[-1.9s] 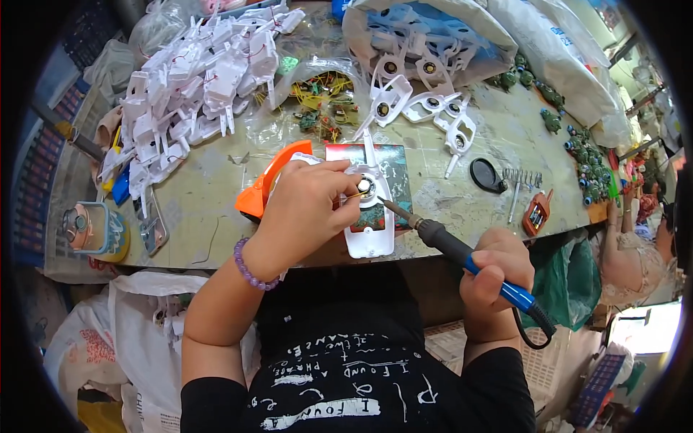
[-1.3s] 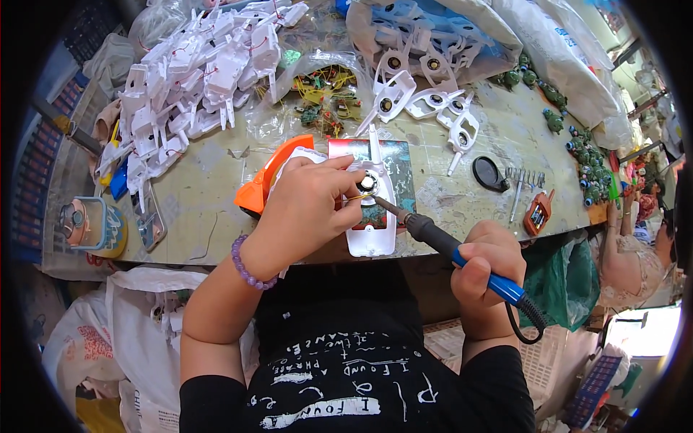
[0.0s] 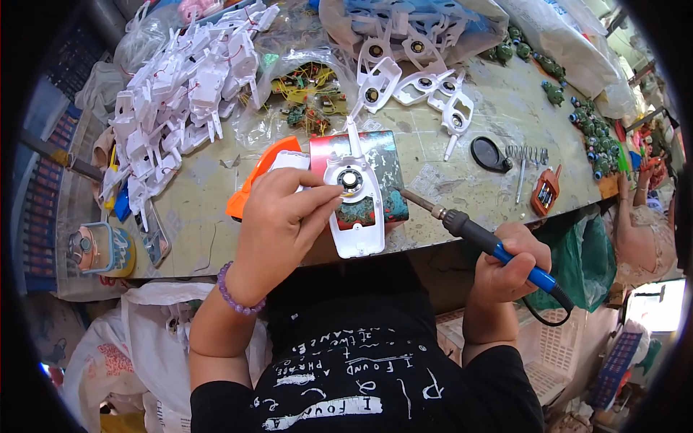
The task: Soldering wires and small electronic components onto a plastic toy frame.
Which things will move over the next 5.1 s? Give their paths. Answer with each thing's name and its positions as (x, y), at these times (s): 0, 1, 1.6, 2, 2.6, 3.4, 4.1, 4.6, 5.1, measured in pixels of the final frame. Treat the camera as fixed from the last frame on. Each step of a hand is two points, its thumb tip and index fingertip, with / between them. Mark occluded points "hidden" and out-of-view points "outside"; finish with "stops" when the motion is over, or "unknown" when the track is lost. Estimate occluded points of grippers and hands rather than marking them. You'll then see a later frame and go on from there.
blue-handled soldering iron: (484, 239) (444, 216) (436, 214) (463, 222) (590, 179) (544, 160) stops
white toy front frame with speaker: (354, 198) (359, 199) (361, 198) (361, 198) (357, 196) (354, 195) (280, 197) (280, 199) (154, 343)
white toy back shell with wires: (291, 163) (291, 163) (291, 163) (291, 163) (291, 163) (291, 163) (291, 195) (289, 189) (155, 333)
left hand: (333, 205)/(330, 198) (337, 202)/(334, 203) (341, 203)/(335, 204) (340, 201)/(336, 202) (338, 201)/(333, 200) (259, 250)/(256, 243) (269, 233)/(305, 239) (299, 239)/(316, 257) (170, 335)/(184, 329)
right hand: (527, 259)/(508, 246) (477, 283)/(469, 245) (446, 271)/(461, 243) (488, 276)/(488, 243) (616, 176)/(604, 173) (368, 157)/(376, 130) (307, 280)/(280, 261) (354, 241)/(348, 156) (394, 236)/(422, 156)

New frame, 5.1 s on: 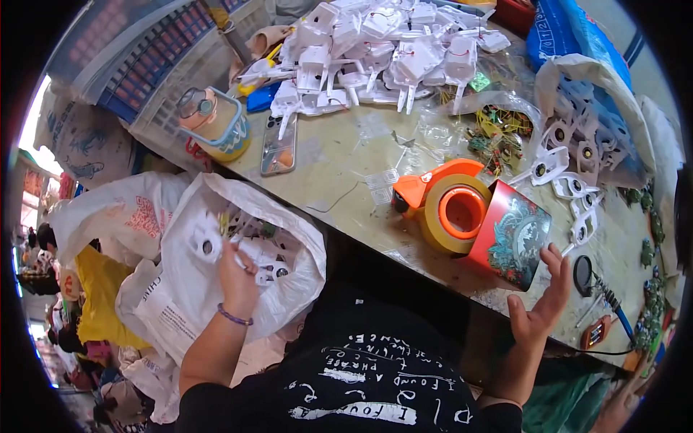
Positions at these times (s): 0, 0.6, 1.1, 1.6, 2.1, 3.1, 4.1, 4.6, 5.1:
white toy back shell with wires: hidden hidden (332, 117) (457, 183) (441, 208) (441, 208) (441, 208) (443, 223) (445, 221)
green circuit board with yellow wires: hidden hidden hidden hidden hidden (514, 206) (535, 200) (556, 202) (540, 204)
left hand: (226, 242)/(243, 245) (285, 165)/(274, 164) (326, 133)/(319, 131) (468, 217)/(451, 212) (461, 125)/(460, 123) (501, 198)/(500, 195) (529, 194)/(535, 186) (498, 193)/(499, 179) (486, 191)/(487, 183)
right hand: (504, 294)/(561, 249) (509, 300)/(546, 273) (508, 302)/(530, 281) (507, 303)/(527, 285) (510, 315)/(526, 301) (541, 255)/(560, 239) (530, 213)/(556, 182) (563, 209)/(577, 196) (548, 206)/(554, 189)

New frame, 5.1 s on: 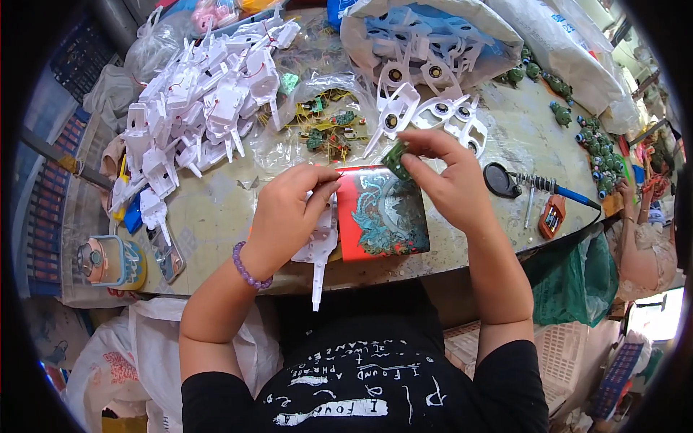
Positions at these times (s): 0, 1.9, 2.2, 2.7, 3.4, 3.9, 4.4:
blue-handled soldering iron: (553, 187) (553, 187) (553, 187) (553, 187) (555, 187) (518, 268) (431, 279)
white toy back shell with wires: (321, 233) (317, 243) (316, 245) (319, 244) (312, 239) (325, 222) (291, 286)
green circuit board with yellow wires: (398, 160) (377, 203) (376, 197) (365, 198) (357, 195) (367, 195) (365, 195)
left hand: (332, 188)/(330, 179) (337, 201)/(340, 194) (342, 217)/(344, 209) (344, 218)/(344, 211) (328, 214)/(323, 207) (341, 215)/(335, 211) (341, 219)/(338, 215)
right hand: (404, 159)/(402, 138) (368, 223)/(365, 213) (373, 218)/(370, 204) (372, 210)/(371, 182) (569, 186)/(565, 188) (547, 319)/(551, 301) (430, 328)/(450, 312)

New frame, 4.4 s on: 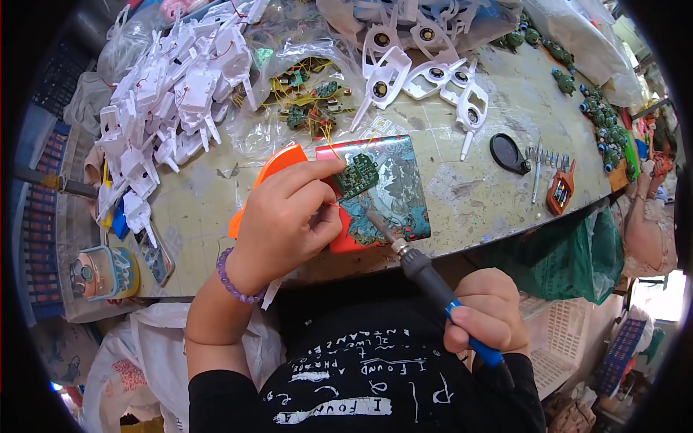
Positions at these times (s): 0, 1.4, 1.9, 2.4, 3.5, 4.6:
blue-handled soldering iron: (435, 288) (412, 288) (438, 278) (593, 223) (583, 261) (557, 296)
left hand: (329, 205)/(324, 201) (332, 207)/(324, 203) (331, 207)/(325, 201) (235, 199)/(228, 167) (349, 342)/(362, 335) (468, 273)/(476, 268)
right hand: (435, 331)/(457, 316) (410, 331)/(423, 318) (436, 329)/(454, 316) (613, 257)/(606, 242) (601, 293)/(594, 274) (578, 300)/(570, 301)

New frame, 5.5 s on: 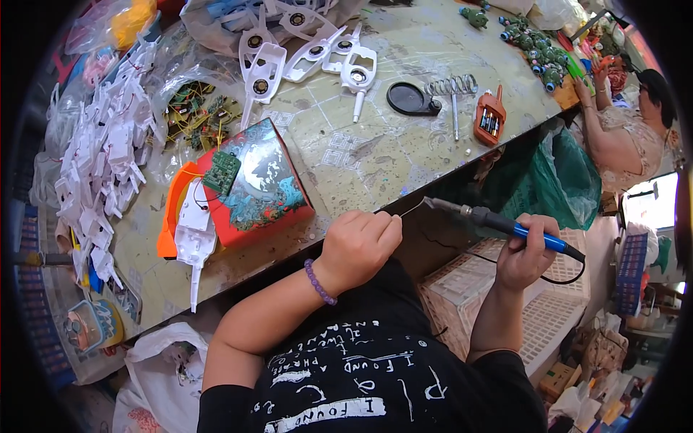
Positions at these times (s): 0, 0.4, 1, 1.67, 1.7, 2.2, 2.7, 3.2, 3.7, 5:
blue-handled soldering iron: (500, 223) (516, 206) (348, 194) (182, 195) (181, 195) (181, 198) (185, 201) (212, 192) (237, 180) (231, 184)
green circuit board with yellow wires: (222, 172) (222, 172) (222, 172) (231, 171) (232, 172) (234, 171) (235, 172) (233, 174) (236, 173) (238, 169)
left hand: (395, 227)/(394, 225) (188, 248)/(182, 234) (190, 224)/(188, 205) (221, 195)/(228, 176) (220, 195)/(228, 176) (221, 195)/(227, 178) (220, 194)/(227, 178) (217, 192)/(220, 169) (213, 201)/(209, 190) (226, 194)/(221, 188)
right hand: (537, 221)/(528, 224) (556, 202)/(545, 198) (498, 189)/(477, 174) (386, 214)/(376, 193) (383, 215)/(374, 194) (375, 220)/(366, 199) (372, 234)/(365, 207) (408, 222)/(397, 198) (425, 212)/(410, 191) (382, 239)/(378, 213)

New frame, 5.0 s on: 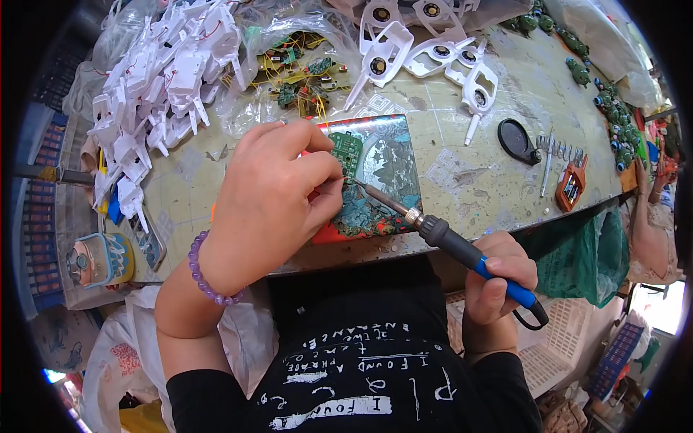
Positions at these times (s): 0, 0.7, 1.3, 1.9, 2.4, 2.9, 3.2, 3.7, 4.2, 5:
blue-handled soldering iron: (458, 248) (459, 238) (474, 242) (641, 229) (593, 162) stops
white toy back shell with wires: (273, 226) (273, 226) (273, 226) (273, 226) (273, 226) (273, 226) (273, 226) (258, 216) (262, 210) (265, 208)
green circuit board with yellow wires: (344, 155) (342, 153) (340, 155) (330, 152) (338, 154) (338, 154) (341, 149) (314, 168) (309, 165) (252, 173)
left hand: (328, 182)/(327, 174) (327, 183)/(328, 177) (326, 182)/(326, 175) (325, 177)/(323, 173) (280, 143)/(274, 140) (280, 176)/(273, 166) (289, 161)/(285, 154) (274, 130)/(282, 123) (279, 135)/(275, 123) (235, 126)/(251, 115)
right hand: (490, 293)/(489, 263) (474, 280)/(480, 256) (497, 288)/(495, 256) (652, 239)/(646, 232) (584, 151)/(589, 150) (561, 173)/(566, 172) (394, 122)/(397, 103) (308, 119)/(301, 87) (295, 134)/(299, 122) (381, 59)/(372, 45)

